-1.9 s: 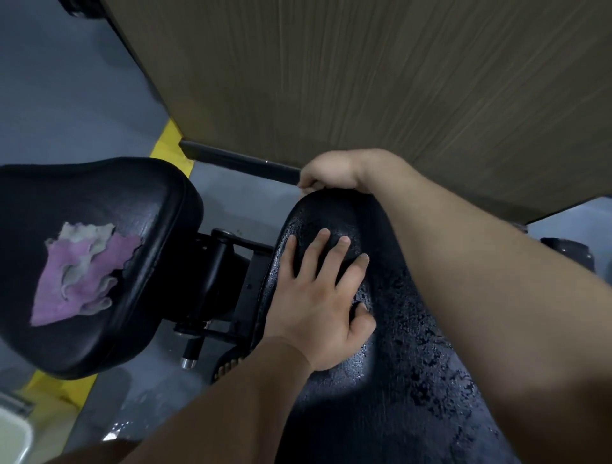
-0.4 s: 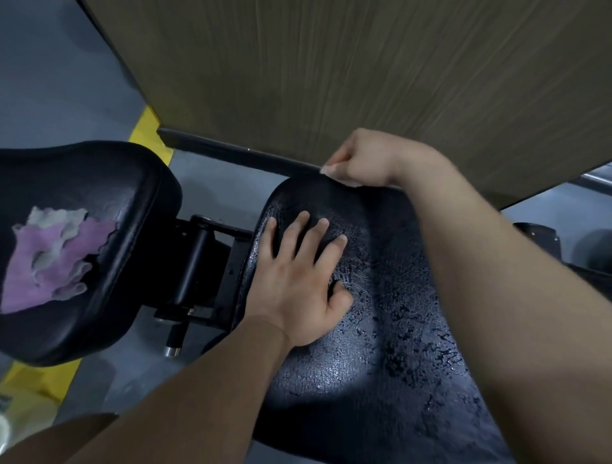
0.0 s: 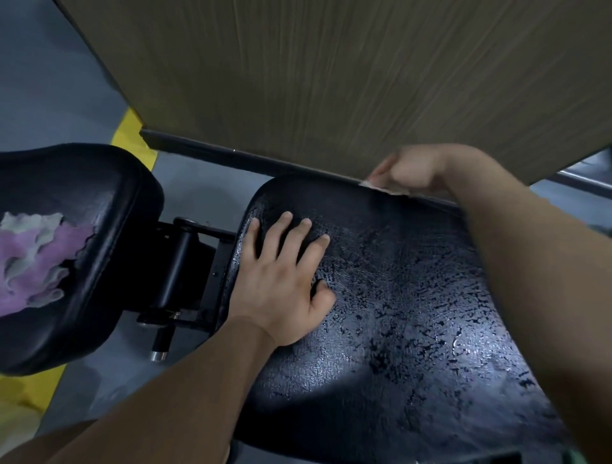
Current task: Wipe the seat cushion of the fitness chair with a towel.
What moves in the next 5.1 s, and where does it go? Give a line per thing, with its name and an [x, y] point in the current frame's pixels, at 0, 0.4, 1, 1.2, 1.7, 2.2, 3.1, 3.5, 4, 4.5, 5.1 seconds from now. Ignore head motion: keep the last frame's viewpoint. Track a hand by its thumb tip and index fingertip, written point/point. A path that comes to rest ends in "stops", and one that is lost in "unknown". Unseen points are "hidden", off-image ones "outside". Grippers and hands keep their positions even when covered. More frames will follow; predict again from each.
small white towel: [375, 187] [344, 180] [409, 196] [360, 184] [323, 173] [328, 182] [373, 183] [399, 192] [416, 197] [434, 202] [440, 202]
left hand: [318, 284]/[315, 240] [318, 284]/[316, 239] [319, 280]/[316, 236] [319, 281]/[316, 235] [319, 280]/[316, 235] [321, 279]/[318, 236] [374, 275]/[360, 227] stops
right hand: [371, 184]/[371, 193] [357, 182]/[352, 192] [404, 195]/[404, 204] [367, 179]/[362, 185] [323, 203]/[317, 191] [329, 209]/[323, 199] [370, 179]/[365, 180] [401, 192]/[400, 197] [406, 196]/[393, 203] [440, 194]/[432, 198] [438, 199]/[435, 206]

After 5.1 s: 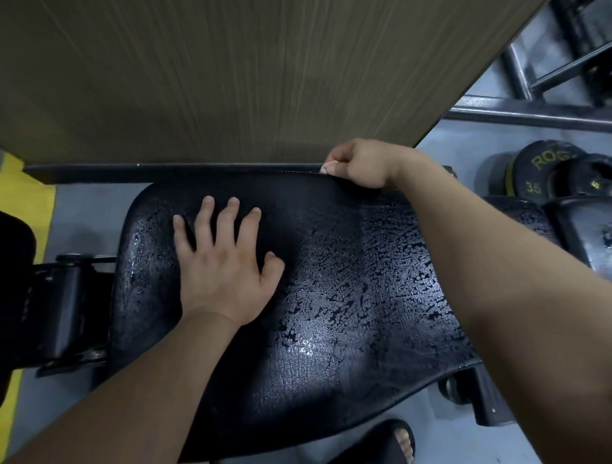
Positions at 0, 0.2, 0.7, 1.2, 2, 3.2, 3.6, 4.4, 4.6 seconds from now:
small white towel: [328, 168] [352, 173] [332, 167] [316, 166] [401, 183] hidden hidden [414, 190] hidden
left hand: [268, 253]/[249, 214] [268, 253]/[250, 215] [267, 251]/[250, 213] [268, 250]/[250, 213] [268, 250]/[249, 216] [378, 282]/[354, 237] [378, 279]/[355, 237] stops
right hand: [324, 165]/[326, 173] [350, 170]/[358, 183] [335, 162]/[341, 172] [321, 158]/[327, 168] [408, 183]/[415, 184] [386, 187]/[381, 203] [428, 184]/[440, 197] [421, 189]/[417, 198] [472, 189]/[475, 197]

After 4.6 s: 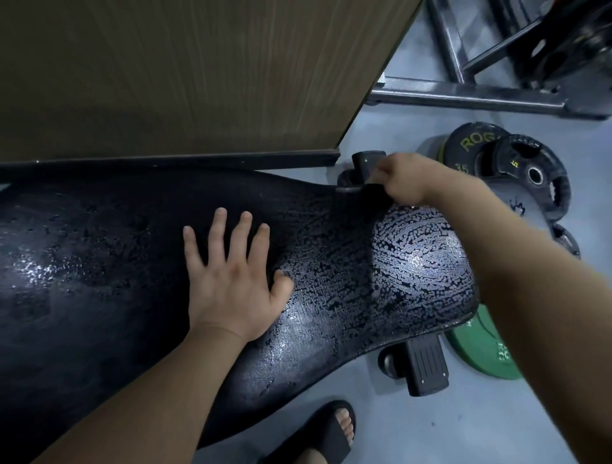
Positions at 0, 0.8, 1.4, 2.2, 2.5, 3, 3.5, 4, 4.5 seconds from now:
small white towel: hidden hidden hidden [355, 178] [379, 177] [420, 175] [438, 194] [414, 198] [340, 220]
right hand: [376, 176]/[380, 183] [373, 178]/[379, 186] [437, 178]/[439, 193] [362, 187]/[354, 186] [413, 184]/[409, 189] [387, 189]/[382, 192] [416, 218]/[416, 201] [417, 215]/[410, 202] [350, 231]/[353, 221]

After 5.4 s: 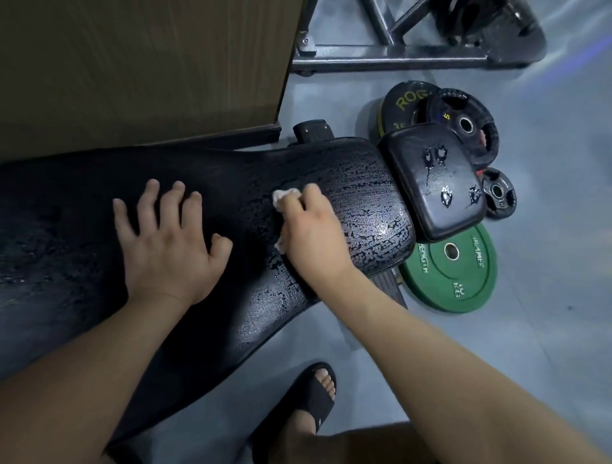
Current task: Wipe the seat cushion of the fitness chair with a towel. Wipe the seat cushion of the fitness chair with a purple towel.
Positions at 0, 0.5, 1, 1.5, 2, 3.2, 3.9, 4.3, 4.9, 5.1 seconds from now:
small white towel: [285, 201] [273, 206] [308, 256] [380, 243] [448, 210] hidden hidden hidden hidden hidden
left hand: [215, 235]/[188, 201] [215, 233]/[189, 200] [218, 231]/[191, 201] [289, 281]/[283, 248] [286, 280]/[275, 245] outside outside unknown
right hand: [293, 229]/[293, 204] [271, 217]/[277, 205] [317, 273]/[308, 258] [387, 252]/[386, 251] [455, 220]/[453, 203] outside outside outside outside outside

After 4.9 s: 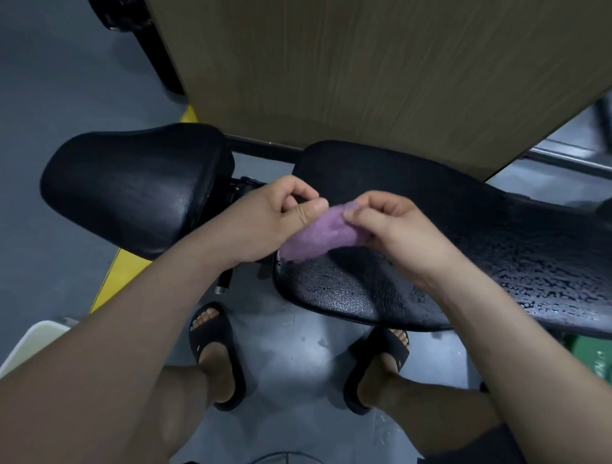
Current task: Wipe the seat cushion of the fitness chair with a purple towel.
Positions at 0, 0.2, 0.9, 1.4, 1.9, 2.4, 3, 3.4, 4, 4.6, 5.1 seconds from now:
purple and grey towel: [323, 232] [347, 214] [321, 237] [300, 238] [311, 240] [299, 234] [295, 276] [300, 276] [303, 271] [321, 289] [331, 286]
left hand: [330, 206]/[320, 200] [318, 221]/[303, 228] [303, 223]/[294, 214] [289, 219]/[298, 222] [257, 229]/[263, 235] [262, 272]/[270, 252] [257, 236]/[254, 242] [324, 314]/[332, 269] [325, 327]/[321, 264] [318, 312]/[344, 295] [328, 310]/[349, 286]
right hand: [343, 216]/[348, 219] [369, 199]/[383, 203] [347, 222]/[366, 182] [308, 230]/[314, 213] [323, 247]/[314, 237] [297, 256]/[291, 236] [295, 301]/[280, 275] [357, 311]/[366, 277] [363, 286]/[373, 260] [383, 282]/[381, 259] [383, 284]/[381, 261]

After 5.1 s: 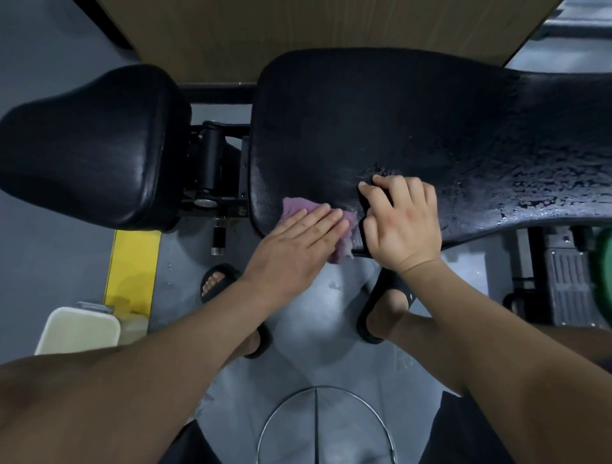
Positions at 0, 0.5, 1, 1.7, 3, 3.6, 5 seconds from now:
purple and grey towel: [316, 222] [307, 213] [273, 185] [273, 118] [303, 45] [336, 46] [351, 68]
left hand: [317, 248]/[337, 219] [308, 236]/[325, 203] [285, 213]/[287, 172] [302, 146]/[289, 112] [304, 64]/[318, 47] [327, 40]/[329, 51] [351, 87]/[364, 61]
right hand: [374, 209]/[369, 184] [375, 210]/[373, 188] [360, 196]/[364, 177] stops

